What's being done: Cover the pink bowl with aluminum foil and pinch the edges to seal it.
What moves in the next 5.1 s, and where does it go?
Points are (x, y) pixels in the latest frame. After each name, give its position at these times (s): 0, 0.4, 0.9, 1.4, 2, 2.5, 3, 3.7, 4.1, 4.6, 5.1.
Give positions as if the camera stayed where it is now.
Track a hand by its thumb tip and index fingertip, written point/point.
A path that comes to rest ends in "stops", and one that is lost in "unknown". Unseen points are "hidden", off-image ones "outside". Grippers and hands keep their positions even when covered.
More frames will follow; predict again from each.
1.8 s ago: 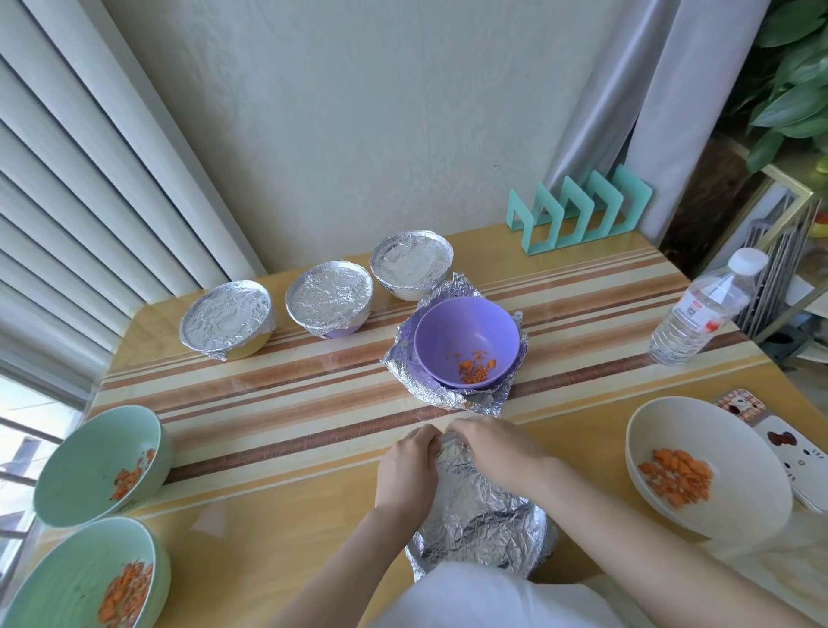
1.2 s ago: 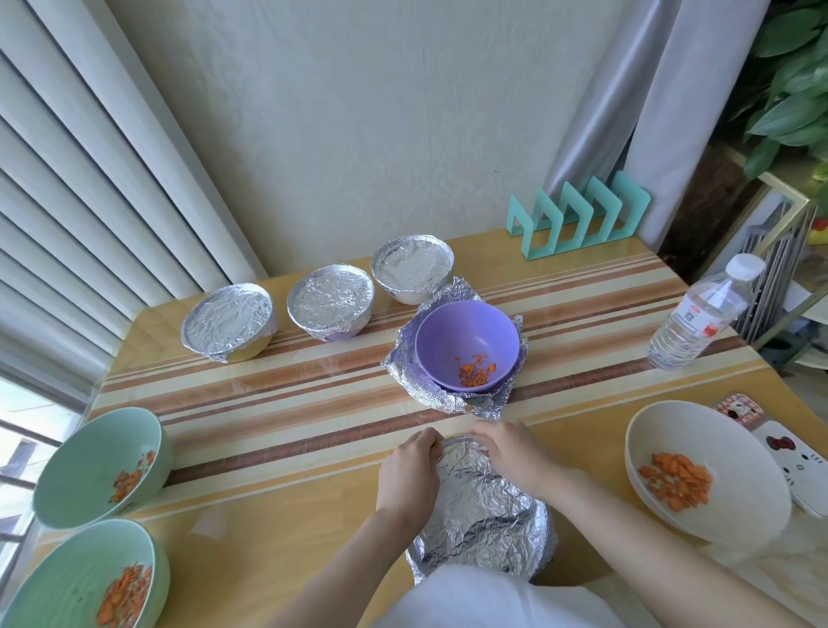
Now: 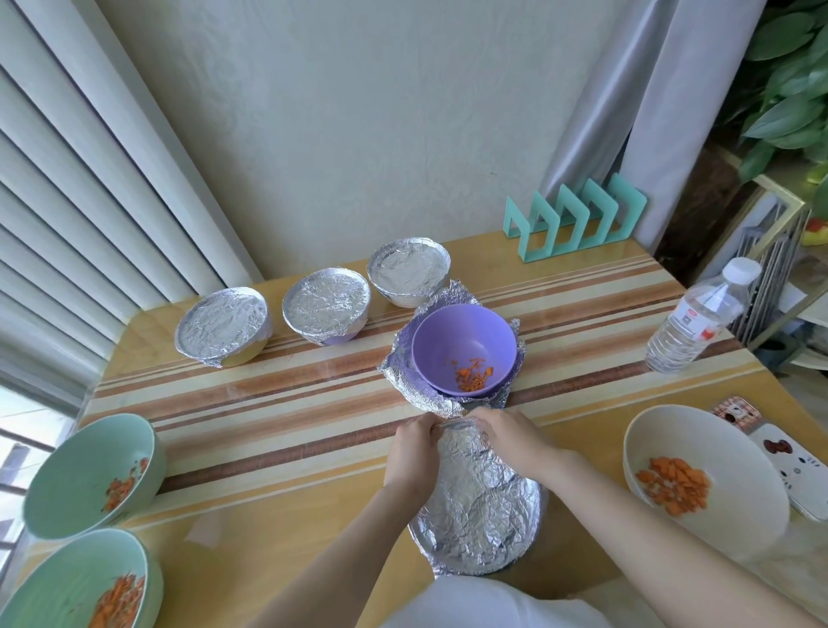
foil-covered bowl: (475, 496) (489, 499) (493, 503) (494, 507) (488, 512) (493, 515) (488, 515) stops
left hand: (430, 429)/(441, 428) (439, 438)/(451, 444) (447, 436)/(455, 442) (443, 440)/(451, 446) (450, 433)/(454, 435) (455, 434)/(459, 435) (446, 436)/(450, 439) stops
right hand: (486, 425)/(474, 426) (501, 430)/(473, 424) (482, 431)/(476, 438) (490, 433)/(494, 445) (487, 436)/(465, 436) (478, 433)/(464, 437) (473, 432)/(471, 442) (479, 434)/(476, 437) (477, 435)/(465, 441) (486, 424)/(472, 429) (496, 441)/(472, 440)

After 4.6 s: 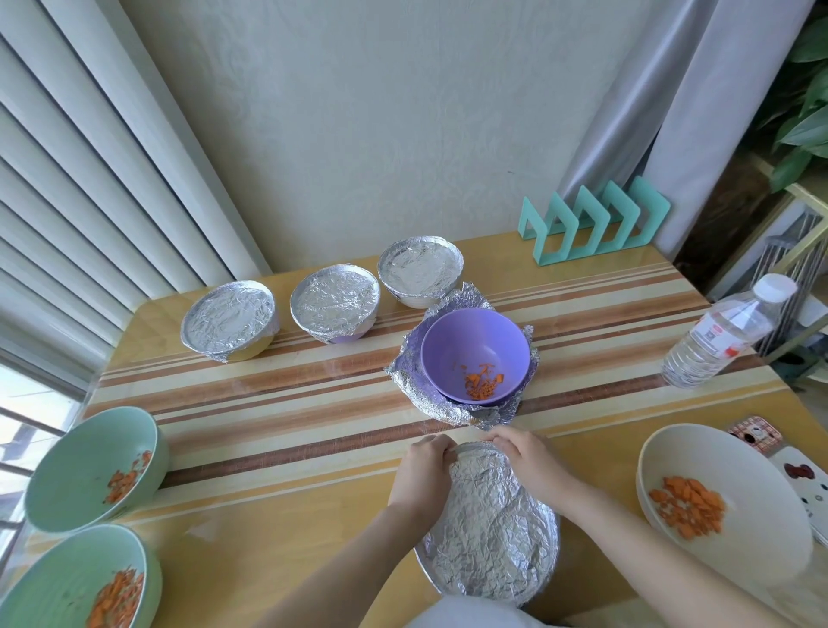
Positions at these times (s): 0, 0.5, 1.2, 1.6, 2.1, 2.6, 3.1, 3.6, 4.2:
right hand: (495, 435)/(480, 439) (505, 452)/(480, 449) (487, 449)/(464, 444) (485, 441)/(465, 441) (494, 449)/(465, 447) (486, 449)/(470, 447) (488, 440)/(469, 431) (495, 439)/(478, 433) (490, 448)/(470, 443)

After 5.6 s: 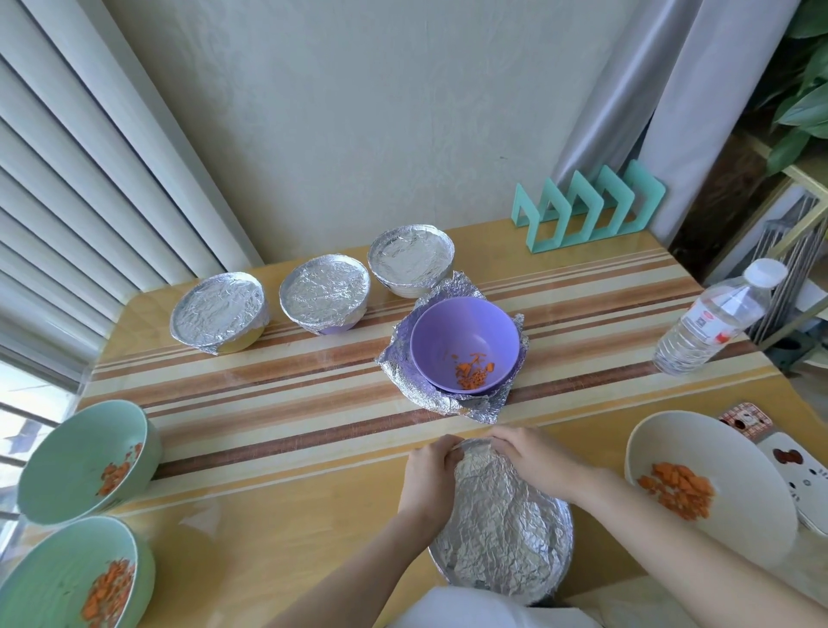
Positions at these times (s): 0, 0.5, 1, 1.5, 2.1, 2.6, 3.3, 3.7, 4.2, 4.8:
foil-covered bowl: (499, 522) (491, 520) (490, 526) (487, 534) (454, 536) (422, 528) (465, 519) (494, 527) stops
left hand: (454, 448)/(467, 445) (438, 457)/(451, 459) (435, 460)/(450, 464) (429, 465)/(440, 484) (410, 457)/(423, 456) (375, 458)/(386, 465) (392, 478)/(406, 465) (441, 469)/(447, 457) (446, 454)/(460, 451) (456, 448)/(459, 444)
right hand: (489, 439)/(478, 444) (493, 436)/(473, 431) (500, 445)/(481, 433) (495, 449)/(470, 436) (452, 448)/(448, 459) (449, 452)/(429, 444) (487, 443)/(472, 430) (514, 448)/(497, 446) (521, 449)/(509, 459) (494, 448)/(470, 443)

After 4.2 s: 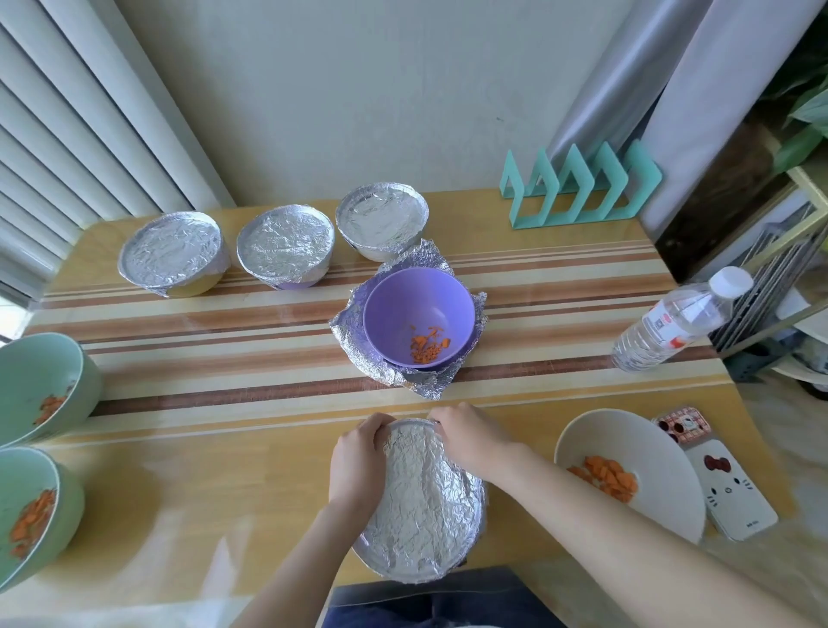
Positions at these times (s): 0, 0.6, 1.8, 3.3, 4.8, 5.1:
foil-covered bowl: (419, 500) (416, 505) (417, 511) (412, 515) (420, 486) (421, 492)
left hand: (381, 426)/(395, 425) (392, 422)/(397, 417) (383, 430)/(401, 430) (399, 431)/(404, 440) (402, 409)/(417, 410) (403, 413)/(420, 416)
right hand: (456, 429)/(443, 437) (430, 425)/(409, 417) (454, 445)/(438, 438) (440, 440)/(415, 427) (460, 423)/(441, 405) (457, 421)/(444, 413)

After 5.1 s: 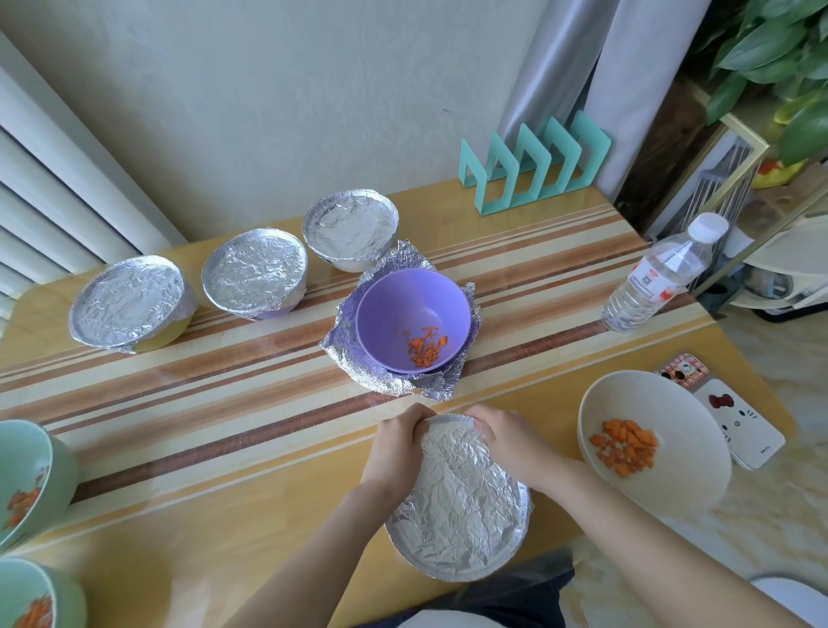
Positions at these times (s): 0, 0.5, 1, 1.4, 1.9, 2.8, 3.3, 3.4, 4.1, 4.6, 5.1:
right hand: (476, 416)/(460, 411) (456, 417)/(443, 410) (458, 425)/(435, 416) (457, 414)/(443, 417) (467, 419)/(450, 414) (466, 424)/(437, 410) (472, 411)/(450, 400) (470, 408)/(452, 398) (472, 410)/(457, 391) (475, 424)/(454, 399) (461, 421)/(440, 406)

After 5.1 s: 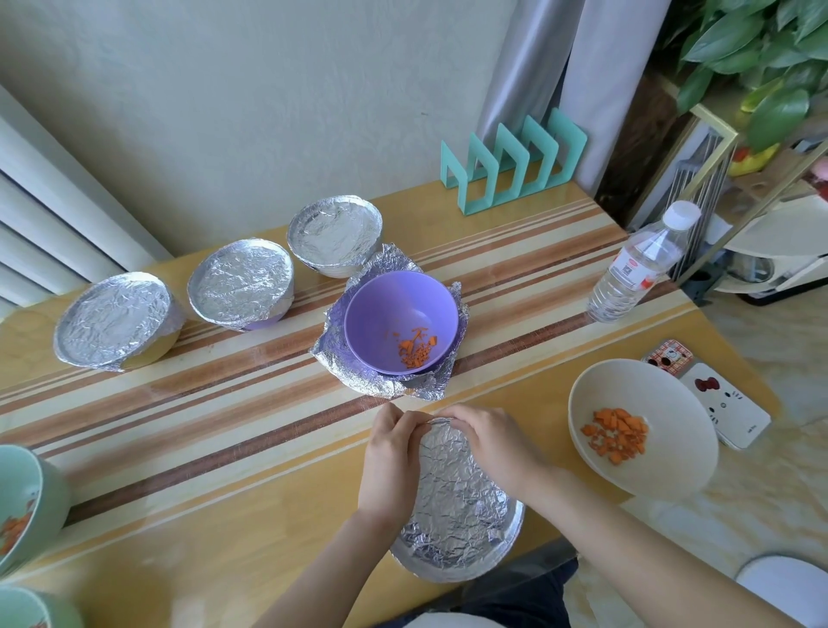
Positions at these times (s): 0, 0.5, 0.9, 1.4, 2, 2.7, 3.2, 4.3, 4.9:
left hand: (421, 423)/(427, 420) (424, 429)/(427, 430) (428, 425)/(429, 427) (415, 424)/(421, 427) (401, 430)/(415, 431) (402, 430)/(410, 413) (404, 424)/(424, 409) (413, 436)/(427, 435) (421, 439)/(441, 426)
right hand: (453, 419)/(432, 406) (454, 424)/(430, 413) (441, 422)/(421, 417) (458, 414)/(437, 403) (471, 420)/(455, 409) (480, 414)/(465, 400) (475, 411)/(456, 404) (461, 418)/(448, 415) (469, 424)/(441, 412)

